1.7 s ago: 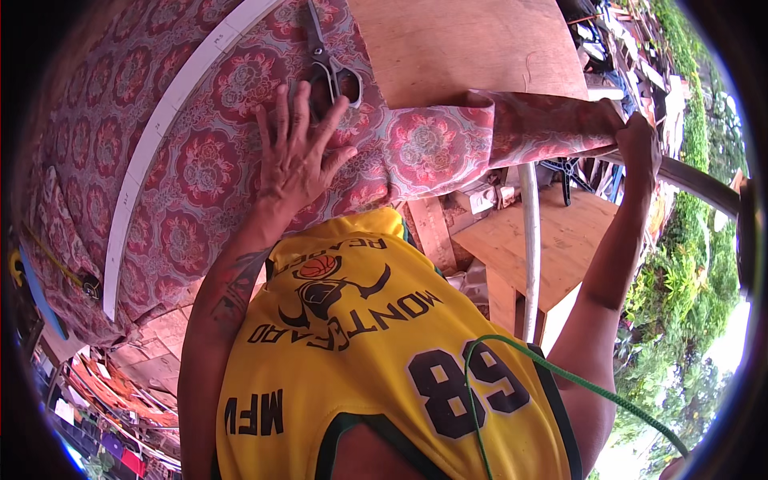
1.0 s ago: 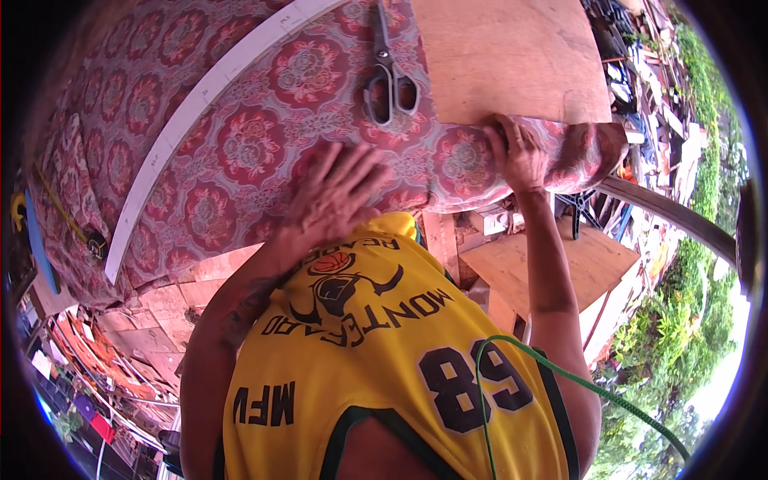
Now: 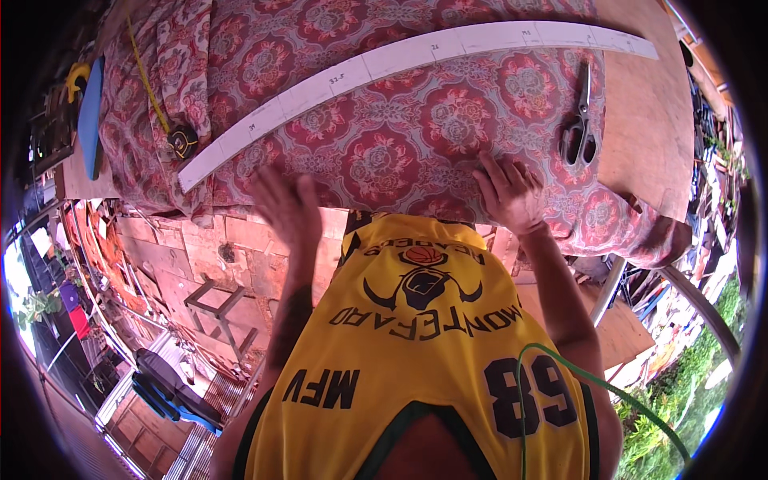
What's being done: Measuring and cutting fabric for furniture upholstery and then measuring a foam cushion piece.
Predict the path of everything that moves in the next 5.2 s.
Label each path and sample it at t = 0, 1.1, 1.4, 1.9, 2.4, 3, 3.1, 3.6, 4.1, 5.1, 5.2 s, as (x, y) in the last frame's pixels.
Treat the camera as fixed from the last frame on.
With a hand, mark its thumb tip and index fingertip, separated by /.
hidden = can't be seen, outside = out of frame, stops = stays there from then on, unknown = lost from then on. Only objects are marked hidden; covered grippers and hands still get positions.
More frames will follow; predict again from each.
large tailor's scissors: (582, 116) (583, 113) (586, 127) (622, 227) (621, 226) (621, 226) (621, 226) (621, 225) (639, 261) (609, 99) (609, 99)
long white marked ruler strip: (390, 59) (386, 12) (426, 7) (492, 64) (480, 99) (476, 122) (479, 126) (491, 128) (492, 128) (518, 132) (519, 133)
left hand: (307, 173)/(260, 166) (247, 84)/(220, 54) (284, 67)/(254, 33) (354, 99)/(337, 55) (367, 116)/(358, 76) (370, 125)/(362, 82) (376, 129)/(367, 85) (378, 125)/(374, 85) (377, 123)/(373, 84) (256, 123)/(260, 87) (256, 125)/(260, 90)
right hand: (482, 166)/(488, 149) (554, 122)/(584, 135) (579, 122)/(592, 139) (648, 184)/(674, 192) (628, 162)/(632, 139) (624, 187)/(625, 165) (625, 192)/(626, 168) (618, 212)/(620, 230) (634, 248)/(639, 256) (618, 191)/(622, 159) (619, 190)/(622, 157)

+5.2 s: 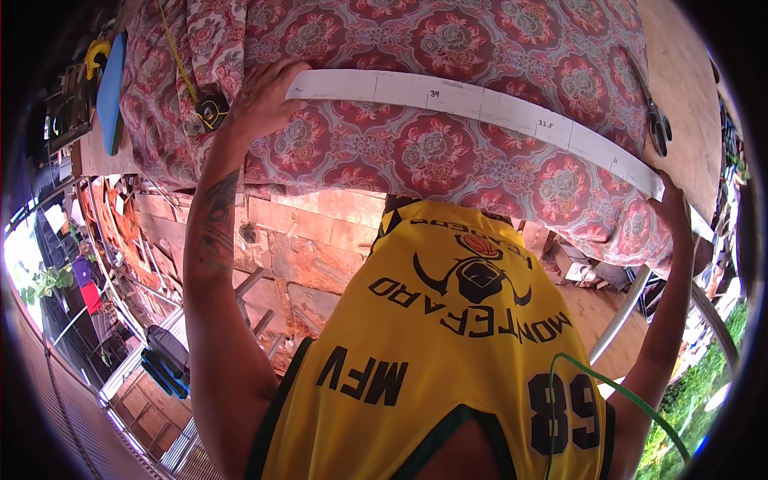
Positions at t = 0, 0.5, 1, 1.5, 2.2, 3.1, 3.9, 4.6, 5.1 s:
left hand: (297, 100)/(304, 64) (297, 104)/(305, 67) (286, 102)/(299, 64) (281, 100)/(295, 63) (324, 134)/(328, 102) (339, 91)/(346, 70) (362, 90)/(371, 70) (469, 85)/(524, 99) (516, 102)/(559, 123)
right hand: (653, 200)/(658, 168) (650, 198)/(657, 167) (645, 198)/(652, 167) (644, 198)/(652, 165) (601, 203)/(596, 186) (367, 124)/(361, 112) (448, 137)/(443, 128) (507, 149)/(507, 145) (488, 154)/(489, 138)

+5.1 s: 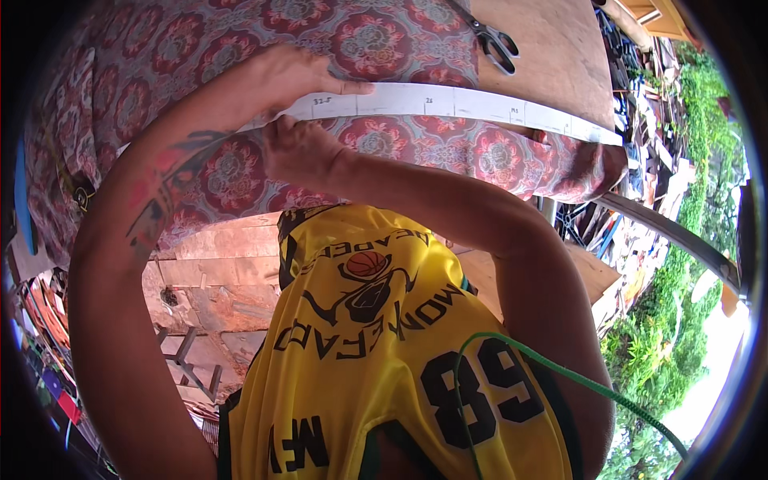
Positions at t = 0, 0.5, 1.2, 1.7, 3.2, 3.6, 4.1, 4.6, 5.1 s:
large tailor's scissors: (482, 32) (482, 32) (482, 32) (482, 32) (482, 32) (482, 32) (482, 32) (484, 35) (520, 62)
long white marked ruler strip: (358, 100) (361, 98) (392, 98) (363, 99) hidden hidden hidden hidden hidden
left hand: (309, 88)/(362, 89) (301, 83)/(372, 93) (285, 95)/(353, 93) (323, 129)/(309, 86) (50, 244)/(54, 261) (52, 239)/(47, 252) (120, 186)/(131, 179) (193, 158)/(202, 148) (457, 136)/(463, 128)
right hand: (292, 151)/(289, 136) (376, 144)/(374, 135) (499, 139)/(492, 130) (509, 137)/(508, 128) (180, 143)/(175, 142) (166, 157)/(171, 148) (128, 187)/(124, 172) (498, 56)/(502, 39) (522, 75)/(524, 77)

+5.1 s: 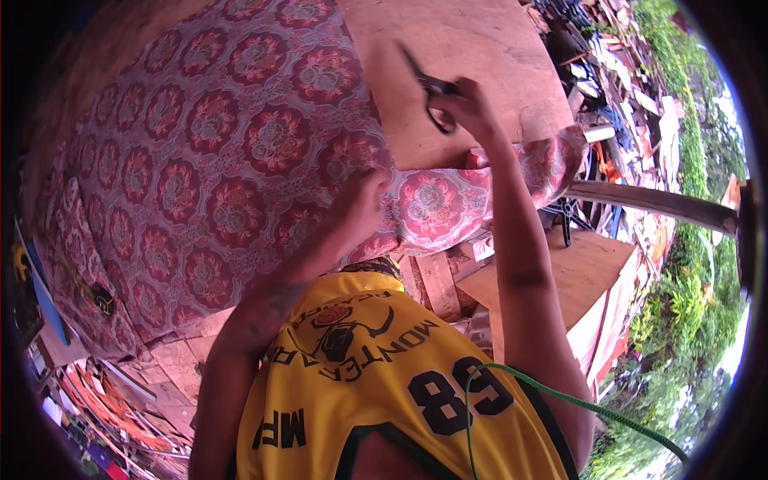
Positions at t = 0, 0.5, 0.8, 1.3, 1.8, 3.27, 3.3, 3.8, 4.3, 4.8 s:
large tailor's scissors: (430, 86) (514, 248) (478, 187) (433, 133) (461, 158) (426, 164) (426, 164) (428, 163) (414, 165) (410, 168)
left hand: (384, 191)/(388, 182) (451, 153)/(470, 131) (375, 274)/(378, 260) (411, 236)/(397, 206) (423, 235)/(404, 209) (439, 220)/(441, 195) (439, 220)/(442, 197) (438, 218)/(443, 196) (440, 218)/(443, 196) (437, 206)/(440, 181)
right hand: (433, 100)/(439, 100) (538, 267)/(512, 248) (503, 205)/(461, 184) (444, 148)/(444, 143) (488, 172)/(473, 163) (451, 183)/(446, 167) (449, 183)/(445, 167) (448, 184)/(445, 168) (430, 187)/(427, 172) (431, 188)/(435, 168)

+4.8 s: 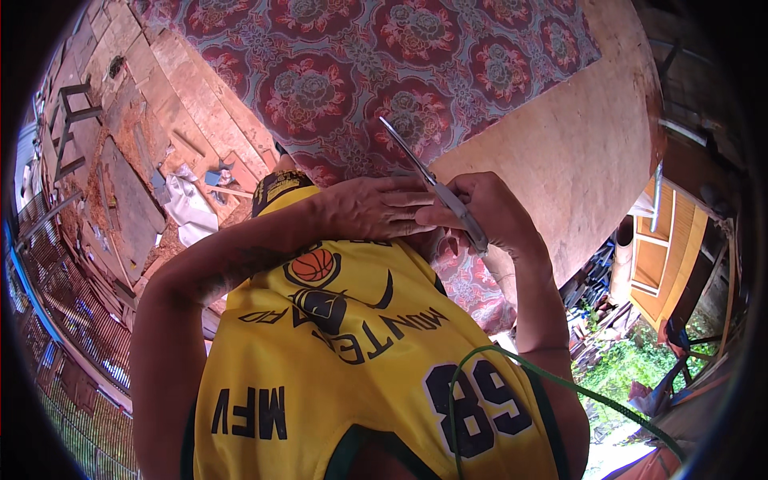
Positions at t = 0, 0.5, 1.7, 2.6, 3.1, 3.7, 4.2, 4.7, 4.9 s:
red floral upholstery fabric: (372, 60) (372, 60) (371, 24) (371, 21) (366, 8) outside outside outside outside
large tailor's scissors: (436, 187) (432, 191) (406, 157) (388, 129) (379, 114) (362, 88) (345, 61) (353, 50) (356, 63)
left hand: (398, 229)/(426, 223) (409, 232)/(441, 186) (407, 229)/(425, 198) (400, 225)/(418, 190) (407, 235)/(441, 190) (411, 217)/(443, 182) (414, 213)/(444, 185) (379, 145)/(411, 125) (395, 146)/(409, 141)
right hand: (426, 219)/(443, 214) (418, 219)/(432, 213) (391, 192)/(399, 175) (377, 168)/(389, 150) (366, 148)/(379, 127) (345, 120)/(365, 112) (327, 87)/(351, 90) (342, 74)/(370, 81) (347, 92)/(366, 90)

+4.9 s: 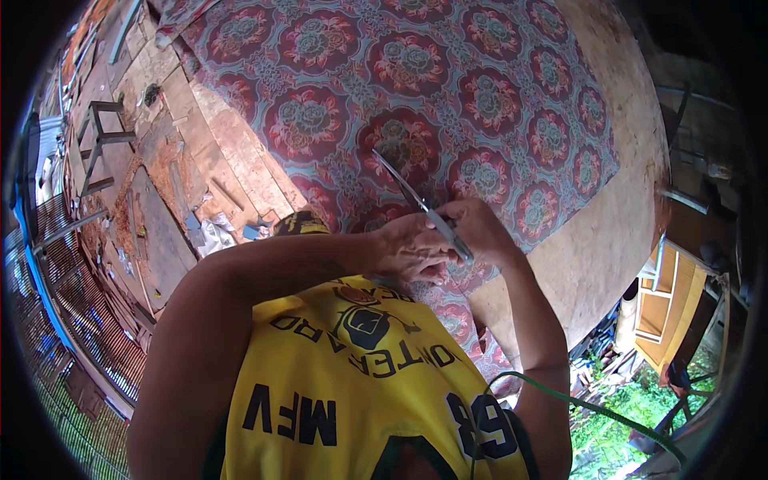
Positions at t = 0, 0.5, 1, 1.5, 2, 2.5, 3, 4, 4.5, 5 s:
red floral upholstery fabric: (414, 102) (400, 93) (400, 103) (394, 79) (396, 77) (390, 67) (384, 63) (374, 39) (375, 35) (381, 31)
large tailor's scissors: (427, 210) (413, 208) (408, 202) (400, 180) (396, 178) (377, 152) (369, 144) (337, 87) (331, 73) (326, 65)
left hand: (449, 279)/(458, 269) (438, 248)/(452, 250) (440, 247)/(450, 251) (451, 236)/(462, 241) (408, 272)/(417, 279) (450, 277)/(471, 278) (443, 252)/(466, 242) (451, 247)/(476, 253) (459, 242)/(480, 255) (462, 249)/(481, 256)
right hand: (422, 244)/(432, 231) (400, 242)/(411, 219) (395, 233)/(406, 220) (386, 218)/(395, 195) (381, 212)/(390, 192) (362, 189)/(375, 176) (352, 175)/(368, 162) (319, 112)/(336, 111) (312, 98)/(330, 97) (307, 82)/(327, 90)

